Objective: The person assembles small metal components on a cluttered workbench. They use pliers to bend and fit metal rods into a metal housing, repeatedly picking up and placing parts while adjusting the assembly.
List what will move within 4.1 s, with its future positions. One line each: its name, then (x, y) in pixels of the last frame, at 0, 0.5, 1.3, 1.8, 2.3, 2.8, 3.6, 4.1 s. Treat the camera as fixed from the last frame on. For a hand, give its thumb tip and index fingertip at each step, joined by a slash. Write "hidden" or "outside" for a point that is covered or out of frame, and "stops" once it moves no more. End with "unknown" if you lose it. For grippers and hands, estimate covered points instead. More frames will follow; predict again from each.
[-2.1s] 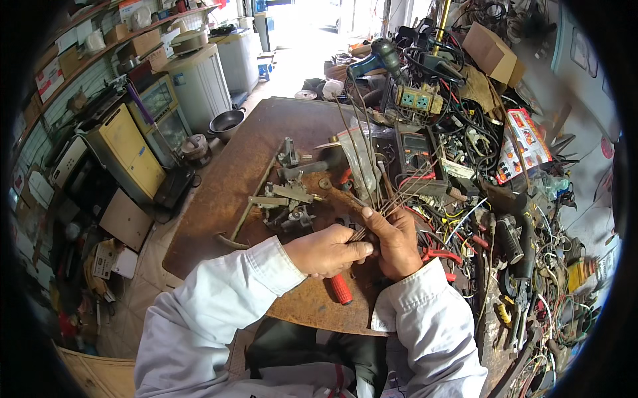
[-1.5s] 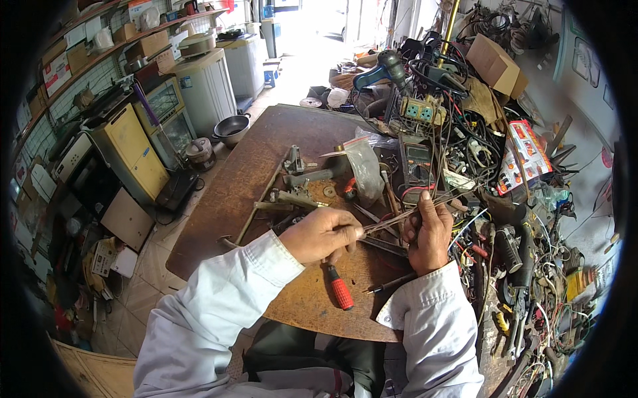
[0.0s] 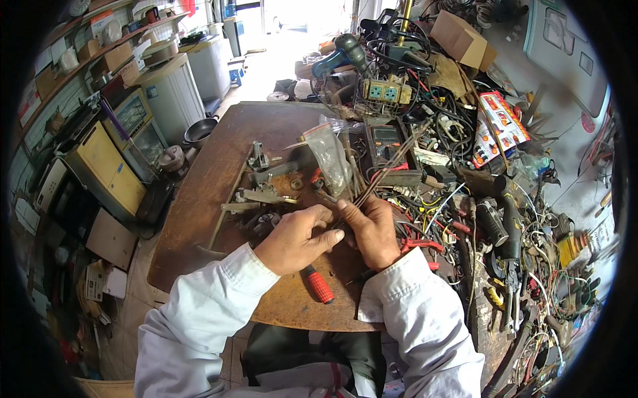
bundle of long thin metal rods: (379, 177) (349, 145) (375, 170) (375, 172) (280, 170) (205, 141) (249, 119) (364, 119)
bunch of short metal rods with end fittings: hidden (335, 156) (320, 234) stops
thin brass-tipped metal rod: hidden hidden hidden hidden (352, 197) (341, 190) (324, 185) (350, 220)
left hand: (341, 233)/(336, 222) (321, 202)/(323, 221) (326, 214)/(322, 207) (326, 212)/(321, 206) (288, 179)/(294, 183) (249, 157)/(252, 149) (281, 174)/(289, 161) (351, 231)/(354, 218)
right hand: (341, 201)/(338, 199) (348, 194)/(336, 206) (361, 191)/(357, 196) (369, 185)/(364, 199) (398, 179)/(391, 184) (397, 181)/(391, 188) (357, 201)/(356, 204) (342, 213)/(336, 202)

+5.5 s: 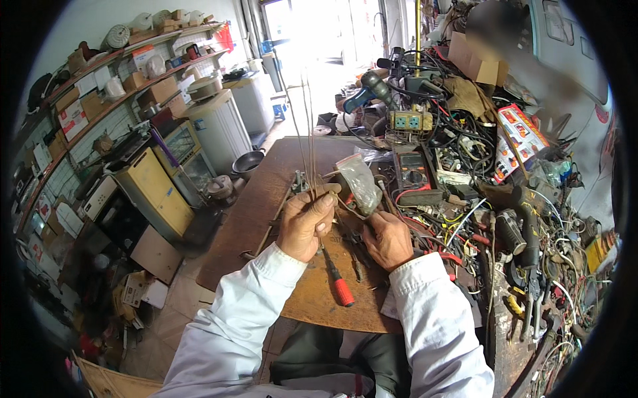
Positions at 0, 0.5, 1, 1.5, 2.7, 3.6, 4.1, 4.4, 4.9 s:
bundle of long thin metal rods: (304, 139) (291, 147) (282, 144) (386, 175) (286, 139) (332, 142) (329, 143) (345, 151) (345, 148)
thin brass-tipped metal rod: (353, 212) (342, 206) (335, 204) (372, 237) (336, 216) (346, 219) stops
left hand: (328, 198)/(337, 189) (309, 186)/(319, 180) (300, 184)/(310, 180) (367, 238)/(375, 234) (304, 185)/(313, 192) (329, 202)/(340, 210) (327, 200)/(337, 212) (348, 220)/(348, 217) (349, 218)/(345, 214)
right hand: (367, 228)/(373, 226) (367, 232)/(370, 226) (365, 235)/(368, 228) (369, 231)/(374, 227) (362, 238)/(359, 233) (354, 237)/(352, 230) (353, 238)/(351, 232) (354, 236)/(348, 230) (351, 237)/(345, 236)

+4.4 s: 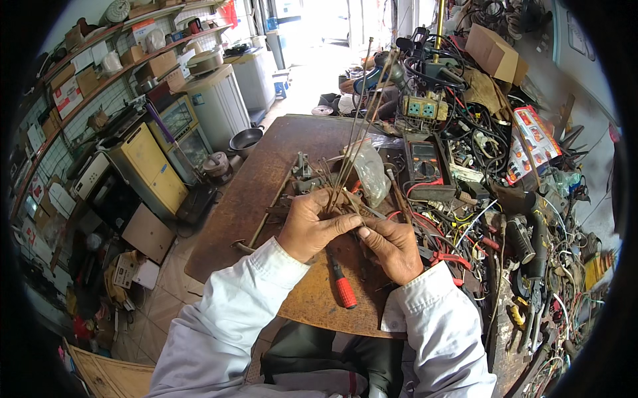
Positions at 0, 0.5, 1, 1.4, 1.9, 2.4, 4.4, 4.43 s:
bundle of long thin metal rods: (359, 134) (360, 131) (361, 135) (338, 134) (346, 129) (349, 124) (310, 144) (306, 144)
thin brass-tipped metal rod: (357, 214) (354, 213) (354, 212) (346, 211) (351, 212) (350, 212) (333, 192) (332, 192)
left hand: (357, 214)/(356, 210) (358, 212)/(353, 207) (357, 212)/(353, 207) (344, 201)/(342, 196) (347, 200)/(342, 194) (346, 200)/(341, 196) (329, 185)/(328, 184) (326, 183)/(325, 181)

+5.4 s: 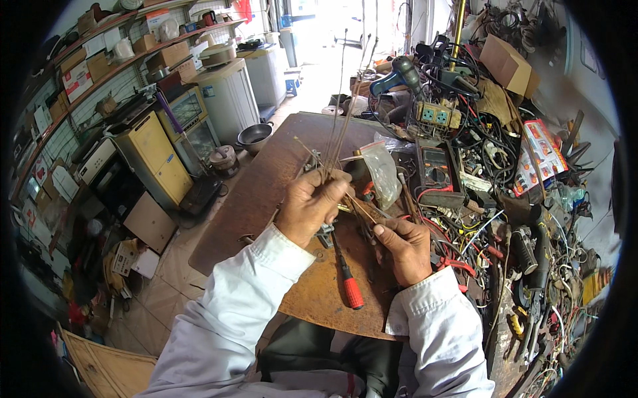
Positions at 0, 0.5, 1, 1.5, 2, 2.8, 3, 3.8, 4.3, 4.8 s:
bundle of long thin metal rods: (342, 119) (388, 143) (382, 139) (253, 109) (257, 110) (366, 199) (392, 222) (477, 219) (453, 165) (467, 158)
bunch of short metal rods with end fittings: hidden hidden hidden hidden (353, 226) (353, 226) (353, 226) (353, 226) (353, 226) (348, 239)
thin brass-tipped metal rod: (344, 191) (343, 177) (342, 176) (355, 198) hidden hidden hidden hidden hidden hidden
clear plastic bag of small parts: (382, 174) (382, 174) (382, 174) (382, 174) (413, 160) (482, 209) stops
left hand: (346, 186)/(348, 183) (361, 205)/(364, 204) (358, 204)/(364, 195) (275, 151)/(288, 149) (277, 152)/(292, 154) (326, 180)/(340, 191) (381, 238)/(386, 246) (364, 214)/(362, 204) (358, 196)/(337, 183) (340, 187)/(330, 172)
right hand: (377, 227)/(371, 227) (367, 235)/(364, 234) (362, 238)/(358, 237) (375, 222)/(384, 214) (428, 159)/(425, 154) (434, 193)/(435, 184) (405, 224)/(399, 214) (487, 194)/(478, 206) (417, 222)/(425, 226) (423, 207)/(425, 215)

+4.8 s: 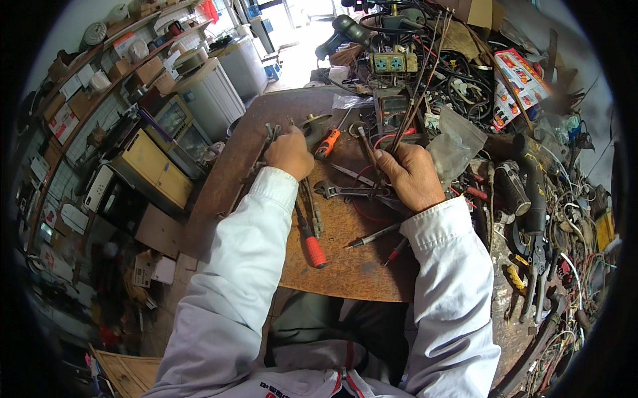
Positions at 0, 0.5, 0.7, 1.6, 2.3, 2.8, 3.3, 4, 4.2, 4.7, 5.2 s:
bundle of long thin metal rods: (417, 95) (405, 93) (377, 103) (358, 114) (336, 116) (340, 125) (399, 139) (434, 145) (448, 143) (450, 107) (453, 101)
bunch of short metal rods with end fittings: (309, 199) (280, 124) (281, 113) (314, 128) (310, 129) (319, 132) hidden hidden hidden hidden hidden
left hand: (304, 153)/(293, 141) (296, 119)/(299, 120) (318, 135)/(324, 132) (345, 168)/(348, 158) (349, 164)/(350, 166) (354, 177)/(357, 174) (375, 189)/(367, 165) (391, 214)/(373, 178) (353, 171)/(348, 160) (306, 179)/(303, 162) (304, 181)/(304, 176)
right hand: (378, 154)/(386, 163) (374, 152)/(378, 165) (357, 167)/(354, 173) (336, 188)/(338, 191) (327, 201)/(327, 198) (329, 199)/(329, 191) (347, 194)/(346, 177) (380, 199)/(375, 190) (383, 177)/(381, 181) (413, 133)/(412, 167) (408, 133)/(409, 164)

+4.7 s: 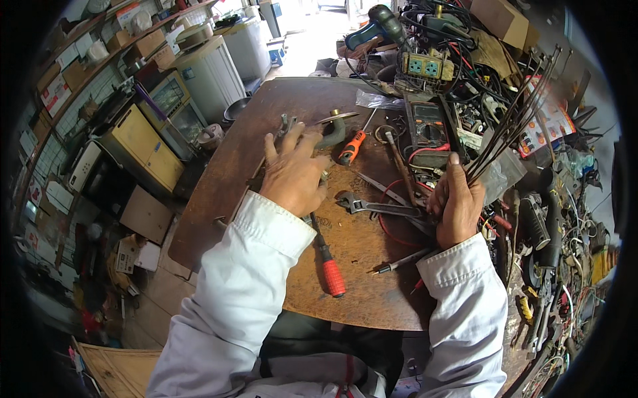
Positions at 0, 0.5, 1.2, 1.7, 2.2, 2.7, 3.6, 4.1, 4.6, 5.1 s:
bundle of long thin metal rods: (500, 134) (504, 127) (489, 115) (430, 122) (394, 127) (415, 119) (414, 121) (407, 126) (407, 125) (412, 121)
bent thin copper rod: hidden hidden (293, 142) (303, 157) (329, 167) (337, 153) (354, 170) (378, 186) (375, 186) (336, 158)
left hand: (324, 185)/(322, 165) (319, 186)/(320, 181) (288, 109)/(293, 112) (256, 105)/(265, 106) (287, 114)/(298, 117) (283, 109)/(314, 114) (324, 137)/(328, 126) (379, 180)/(385, 163) (375, 174)/(382, 157) (296, 117)/(305, 121)
right hand: (457, 153)/(449, 190) (452, 153)/(447, 186) (436, 160)/(432, 191) (375, 201)/(378, 209) (352, 222)/(358, 226) (374, 203)/(378, 216) (381, 197)/(383, 205) (378, 190)/(377, 198) (378, 191)/(376, 200) (371, 198)/(377, 211)

